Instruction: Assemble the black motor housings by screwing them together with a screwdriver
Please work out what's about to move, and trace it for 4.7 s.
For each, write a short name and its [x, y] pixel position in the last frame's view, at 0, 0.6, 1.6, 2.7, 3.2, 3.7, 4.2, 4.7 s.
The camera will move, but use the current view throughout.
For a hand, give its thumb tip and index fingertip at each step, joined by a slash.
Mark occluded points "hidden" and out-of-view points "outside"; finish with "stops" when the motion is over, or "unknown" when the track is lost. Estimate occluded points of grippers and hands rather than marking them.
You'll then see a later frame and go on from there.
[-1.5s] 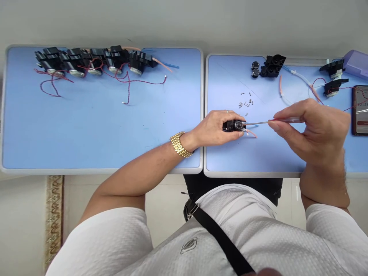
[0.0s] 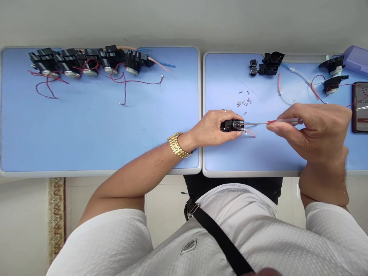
clear-handled screwdriver: [273, 123] [273, 121] [272, 120] [290, 102] [288, 103] [290, 99] [287, 84] [288, 82]
black motor assembly with blue and orange tubes: [232, 126] [232, 126] [232, 125] [228, 109] [229, 111] [232, 110] [241, 124] [232, 137]
left hand: [242, 135]/[244, 125] [242, 135]/[244, 126] [242, 134]/[244, 125] [234, 120]/[230, 108] [236, 124]/[233, 110] [240, 124]/[238, 107] [246, 135]/[246, 115] [236, 140]/[234, 120]
right hand: [264, 125]/[277, 125] [265, 122]/[279, 124] [270, 121]/[269, 125] [294, 100]/[294, 104] [291, 100]/[292, 104] [293, 98]/[293, 101] [292, 78]/[289, 87] [291, 76]/[289, 86]

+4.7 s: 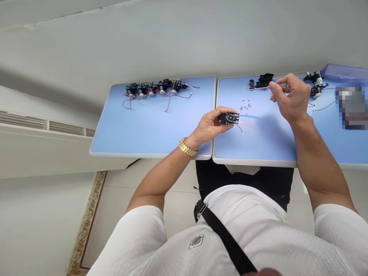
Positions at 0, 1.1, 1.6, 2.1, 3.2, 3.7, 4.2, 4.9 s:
clear-handled screwdriver: [270, 87] [270, 88] [267, 91] [265, 93] [267, 92] [266, 91] [284, 77] [287, 73]
black motor assembly with blue and orange tubes: [229, 119] hidden [195, 95] [194, 92] [188, 84] stops
right hand: [270, 83]/[273, 90] [269, 84]/[274, 92] [266, 89]/[272, 95] [264, 89]/[270, 96] [265, 87]/[272, 96] [268, 88]/[270, 95] [283, 71]/[282, 82] [285, 77]/[292, 75]

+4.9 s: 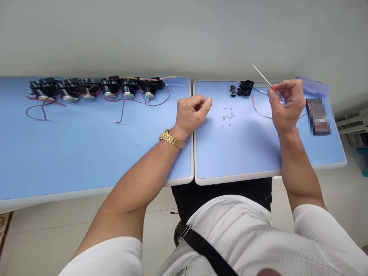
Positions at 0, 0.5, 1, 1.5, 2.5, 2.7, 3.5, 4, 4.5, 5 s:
clear-handled screwdriver: [271, 87] [280, 85] [328, 84] [300, 104] hidden hidden hidden [249, 133] [243, 136] [242, 138]
black motor base with white gears and red wire: [292, 101] [292, 101] [292, 101] [292, 101] [268, 113] [250, 118] [232, 123] [225, 129] [224, 132] [222, 133]
left hand: [212, 98]/[208, 110] [212, 101]/[209, 112] [214, 105]/[212, 112] [214, 105]/[213, 112] [246, 135]/[252, 111] [248, 139]/[254, 112] [231, 125]/[237, 118] [232, 138]/[229, 130] [230, 140]/[230, 134] [228, 140]/[230, 136]
right hand: [270, 91]/[275, 89] [278, 89]/[276, 78] [321, 79]/[317, 73] [293, 103]/[297, 104] [260, 127]/[266, 116] [242, 129]/[248, 118] [266, 97]/[252, 107] [235, 125]/[228, 122] [231, 129]/[226, 132] [231, 131]/[229, 137]

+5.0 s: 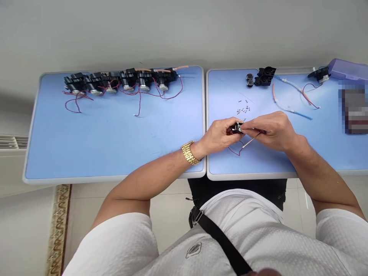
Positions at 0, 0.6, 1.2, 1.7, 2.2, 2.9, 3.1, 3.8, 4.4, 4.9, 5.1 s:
clear-handled screwdriver: [258, 135] [254, 139] [260, 132] [310, 89] hidden hidden hidden hidden hidden hidden hidden
black motor base with white gears and red wire: [236, 128] [236, 129] [238, 127] [243, 135] [244, 134] [246, 134] [245, 134] [244, 133] [237, 125] stops
black plastic housing cover: [263, 79] [263, 79] [263, 79] [263, 79] [263, 79] [264, 78] [265, 82] [273, 79] [251, 116] [246, 121] [246, 122]
left hand: [242, 136]/[245, 131] [240, 137]/[245, 131] [245, 135]/[244, 123] [245, 142]/[247, 134] [247, 142]/[249, 136] [245, 142]/[248, 136] [246, 141]/[249, 136] [246, 141]/[247, 135] [243, 132]/[241, 124] [243, 131]/[242, 121] [242, 132]/[241, 121]
right hand: [247, 127]/[244, 133] [248, 127]/[246, 133] [249, 126]/[245, 128] [293, 81]/[279, 87] [270, 84]/[271, 74] [269, 85]/[270, 75] [270, 89]/[271, 82] [275, 86]/[280, 83] [254, 123]/[255, 111] [249, 129]/[248, 118] [249, 130]/[248, 119]

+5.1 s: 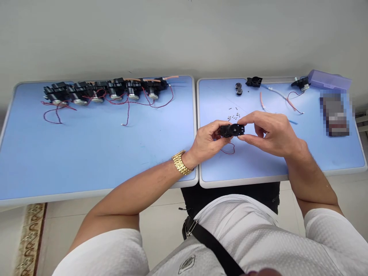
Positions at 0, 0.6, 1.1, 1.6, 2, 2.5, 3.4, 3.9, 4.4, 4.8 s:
left hand: [233, 138]/[232, 128] [231, 136]/[233, 127] [232, 142]/[237, 126] [229, 138]/[237, 125] [229, 135]/[237, 126] [230, 133]/[238, 128] [234, 145]/[239, 125] stops

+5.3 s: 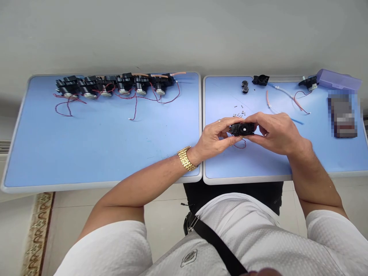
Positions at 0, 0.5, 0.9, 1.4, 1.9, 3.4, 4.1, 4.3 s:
clear-handled screwdriver: hidden hidden hidden [284, 123] [273, 109] [271, 94] [264, 106] [263, 106]
black motor base with white gears and red wire: [237, 130] [236, 131] [235, 132] [235, 132] [236, 134] [239, 147] stops
black plastic housing cover: [244, 129] [243, 129] [242, 130] [242, 131] [244, 131] [247, 147] stops
left hand: [241, 141]/[245, 121] [240, 141]/[242, 122] [242, 141]/[244, 125] [242, 141]/[245, 125] [243, 143]/[245, 128] [244, 156]/[248, 145] stops
right hand: [243, 133]/[244, 126] [247, 129]/[244, 125] [246, 131]/[243, 126] [261, 127]/[255, 118] [267, 96]/[251, 112] [270, 95]/[267, 93] [264, 107]/[263, 108] [264, 107]/[263, 107]

